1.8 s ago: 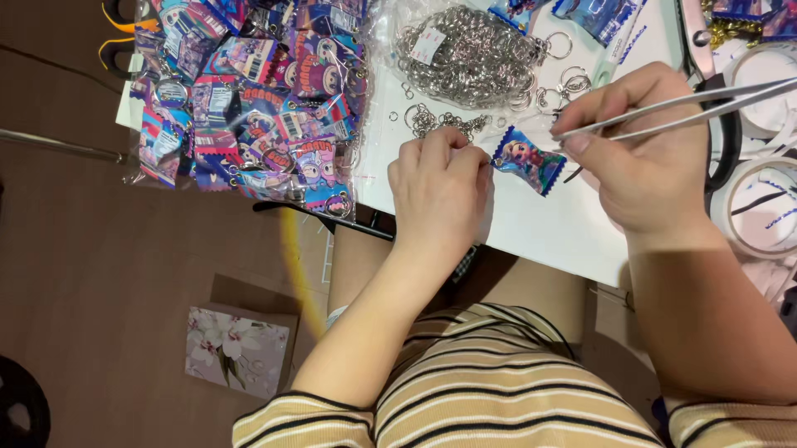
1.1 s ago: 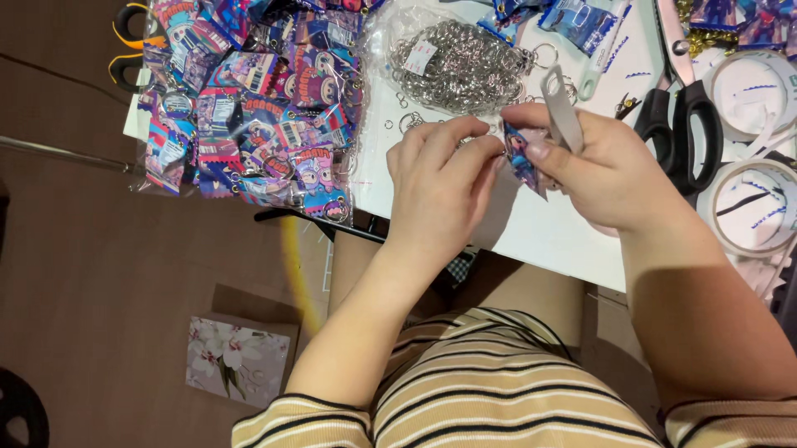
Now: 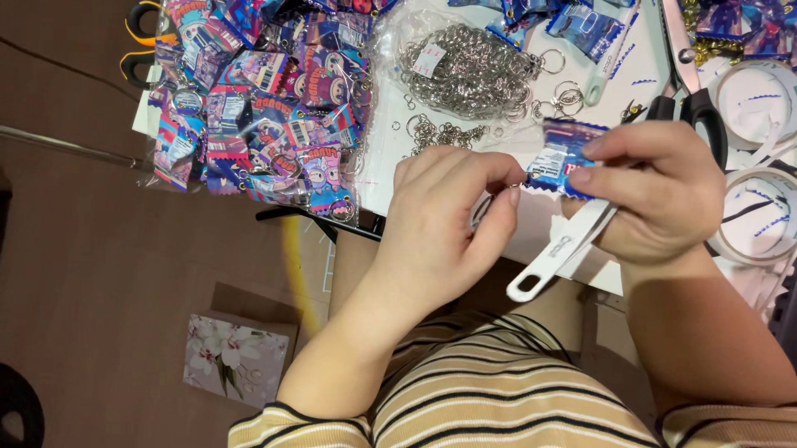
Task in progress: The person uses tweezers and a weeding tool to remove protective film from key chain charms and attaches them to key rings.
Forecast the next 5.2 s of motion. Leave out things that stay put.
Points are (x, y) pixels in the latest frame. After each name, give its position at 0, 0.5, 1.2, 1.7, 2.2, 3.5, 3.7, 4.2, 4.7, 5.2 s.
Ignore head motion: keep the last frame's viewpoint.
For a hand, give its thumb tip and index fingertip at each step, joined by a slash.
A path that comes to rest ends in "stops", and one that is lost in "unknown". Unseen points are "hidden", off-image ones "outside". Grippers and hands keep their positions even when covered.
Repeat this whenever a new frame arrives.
white Cricut tweezers: (570, 243) (570, 258) (648, 227) (630, 226) (611, 215) (578, 218) (586, 195) (705, 166) (662, 219) (624, 240)
blue candy-wrapper key chain charm: (564, 159) (573, 171) (569, 212) (569, 217) (570, 223) (529, 230) (539, 230) (545, 220) (526, 196) (521, 176)
left hand: (511, 194)/(515, 181) (518, 199)/(529, 178) (530, 211)/(543, 193) (534, 205)/(546, 189) (539, 206)/(548, 186) (539, 194)/(542, 176) (544, 199)/(543, 176) (534, 189)/(534, 169) (515, 172)/(510, 158) (502, 170)/(501, 157)
right hand: (559, 200)/(575, 176) (560, 220)/(581, 196) (577, 188)/(580, 182) (566, 193)/(572, 190) (548, 210)/(557, 206) (556, 203)/(562, 198) (552, 197)/(567, 190) (630, 216)/(609, 173) (565, 214)/(609, 186) (523, 190)/(549, 164)

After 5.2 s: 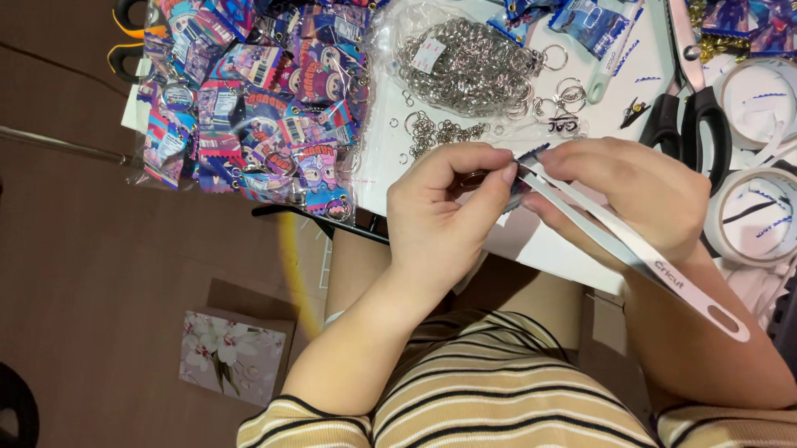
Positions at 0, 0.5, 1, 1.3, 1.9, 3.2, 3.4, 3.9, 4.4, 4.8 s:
white Cricut tweezers: (629, 245) (662, 242) (663, 278) (664, 278) (664, 274) (659, 295) (656, 306) (657, 307) (669, 288) (660, 282)
blue candy-wrapper key chain charm: (523, 178) (545, 180) (547, 183) (553, 185) (517, 215) (507, 248) (504, 252) (506, 259) (527, 246) (553, 193)
left hand: (503, 171)/(502, 158) (516, 186)/(526, 173) (514, 192)/(532, 182) (519, 194)/(536, 185) (515, 183)/(518, 168) (528, 207)/(535, 198) (527, 211)/(534, 202) (532, 220)/(535, 209) (536, 210)/(541, 196) (530, 195)/(537, 182)
right hand: (525, 192)/(552, 165) (549, 190)/(561, 181) (549, 194)/(557, 194) (555, 205)/(566, 197) (549, 221)/(571, 224) (546, 253)/(555, 205) (534, 259)/(547, 219) (533, 256)/(547, 230) (562, 248)/(567, 211) (554, 204)/(566, 195)

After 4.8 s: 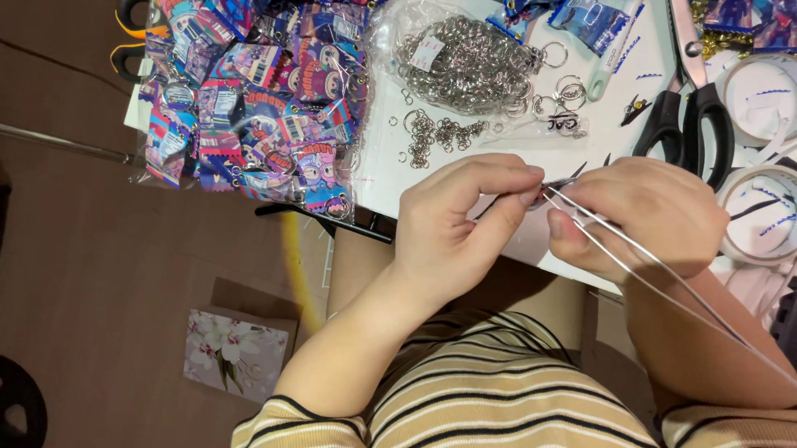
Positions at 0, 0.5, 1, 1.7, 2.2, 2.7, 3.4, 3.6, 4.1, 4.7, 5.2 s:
white Cricut tweezers: (660, 280) (686, 207) (741, 164) (632, 295) (662, 290) (668, 300) (681, 276) (687, 251) (625, 194) (623, 190) (607, 216)
blue candy-wrapper key chain charm: (552, 190) (554, 177) (547, 174) (547, 178) (552, 191) (553, 199) (564, 184) (557, 187) (511, 191) (500, 185) (492, 178)
left hand: (528, 193)/(535, 179) (529, 194)/(544, 170) (534, 182)/(542, 163) (525, 197)/(535, 177) (527, 206)/(541, 190) (525, 210)/(542, 200) (540, 202)/(551, 183) (538, 201)/(544, 180) (504, 172)/(507, 153) (489, 166)/(489, 150) (483, 173)/(483, 155)
right hand: (552, 202)/(564, 193) (561, 187)/(564, 192) (570, 178)/(563, 180) (543, 224)/(566, 198) (542, 236)/(561, 203) (543, 225)/(555, 216) (565, 206)/(574, 193) (567, 194)/(568, 193) (524, 165)/(524, 173) (506, 172)/(520, 157) (500, 177)/(503, 173)

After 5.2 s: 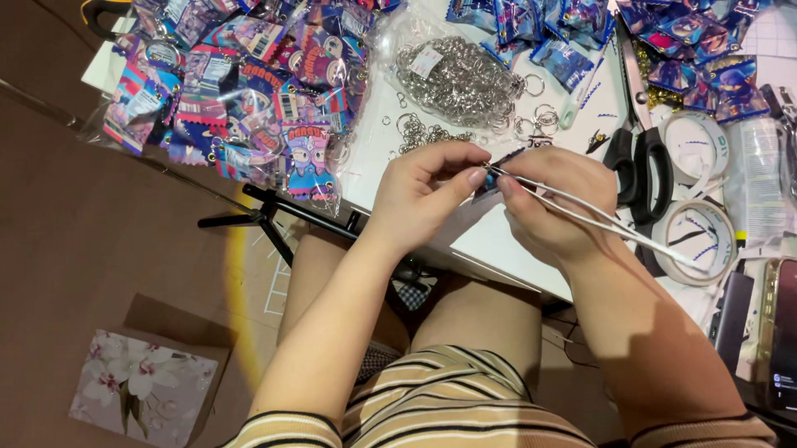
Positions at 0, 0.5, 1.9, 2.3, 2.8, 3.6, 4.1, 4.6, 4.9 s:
white Cricut tweezers: (595, 217) (587, 231) (602, 215) (587, 229) (601, 199) (622, 195) (625, 227) stops
blue candy-wrapper key chain charm: (489, 178) (496, 176) (500, 172) (503, 166) (491, 178) (509, 173) (514, 176) (520, 186) (520, 182)
left hand: (481, 173)/(481, 157) (485, 171)/(486, 162) (483, 178)/(484, 166) (483, 177)/(485, 164) (474, 172)/(478, 161) (476, 176)/(480, 170) (473, 191)/(479, 179) (485, 190)/(486, 185) (486, 197)/(489, 194)
right hand: (499, 176)/(501, 174) (498, 185)/(506, 180) (510, 176)/(511, 175) (506, 178)/(509, 174) (512, 175)/(512, 163) (512, 200)/(511, 197) (522, 202)/(517, 196) (532, 213)/(523, 204) (521, 212)/(520, 199)

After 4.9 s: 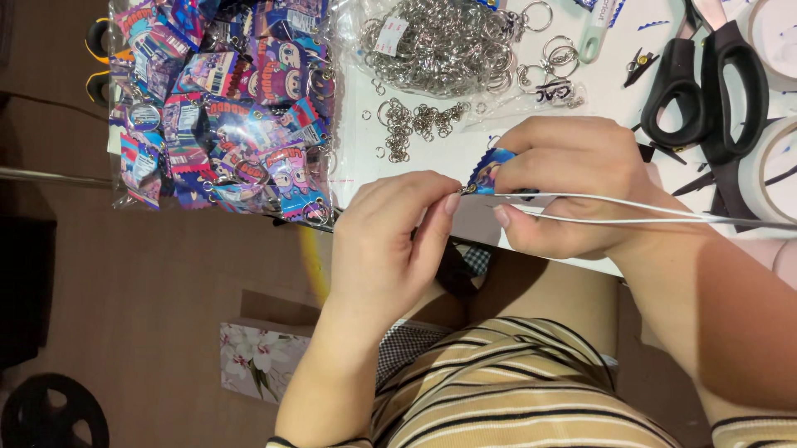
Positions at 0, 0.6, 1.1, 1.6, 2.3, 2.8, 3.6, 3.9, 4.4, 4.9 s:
white Cricut tweezers: (641, 209) (681, 103) (518, 202) (515, 258) (507, 260) (539, 277) (527, 276) (538, 282) (564, 286) (666, 287)
blue candy-wrapper key chain charm: (491, 172) (480, 192) (497, 152) (501, 182) (498, 190) (465, 196) (491, 158) (490, 152) (494, 164) (485, 170)
left hand: (450, 199)/(456, 193) (427, 183)/(437, 182) (443, 179)/(454, 169) (434, 205)/(441, 194) (435, 223)/(440, 207) (447, 198)/(437, 179) (481, 196)/(479, 176) (469, 202)/(478, 186) (477, 193)/(487, 171) (471, 194)/(473, 173)
right hand: (497, 208)/(500, 188) (600, 150)/(572, 130) (477, 192)/(501, 112) (483, 205)/(499, 122) (490, 202)/(505, 134) (498, 203)/(502, 157) (492, 183)/(499, 178) (495, 179)/(503, 179) (501, 188)/(506, 186) (579, 291)/(522, 190)

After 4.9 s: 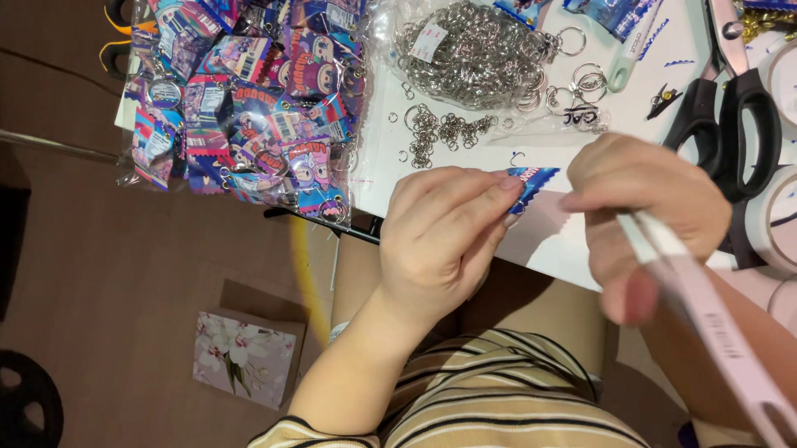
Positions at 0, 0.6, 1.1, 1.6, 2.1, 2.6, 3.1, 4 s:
white Cricut tweezers: (704, 317) (687, 205) (672, 234) (666, 247) (660, 238) (663, 237) (709, 132) (521, 201)
blue candy-wrapper key chain charm: (528, 185) (517, 178) (490, 155) (497, 159) (501, 165) (510, 177) (502, 149) (527, 139)
left hand: (510, 208)/(516, 187) (497, 192)/(503, 174) (482, 172)/(490, 155) (482, 184)/(498, 160) (490, 187)/(505, 167) (497, 190)/(511, 174) (480, 140)/(474, 122) (503, 148)/(502, 139)
right hand: (611, 313)/(563, 209) (638, 234)/(612, 161) (569, 216)/(588, 188) (540, 218)/(546, 202) (527, 210)/(542, 187) (534, 210)/(544, 197) (579, 120)/(571, 102) (532, 150)/(525, 120)

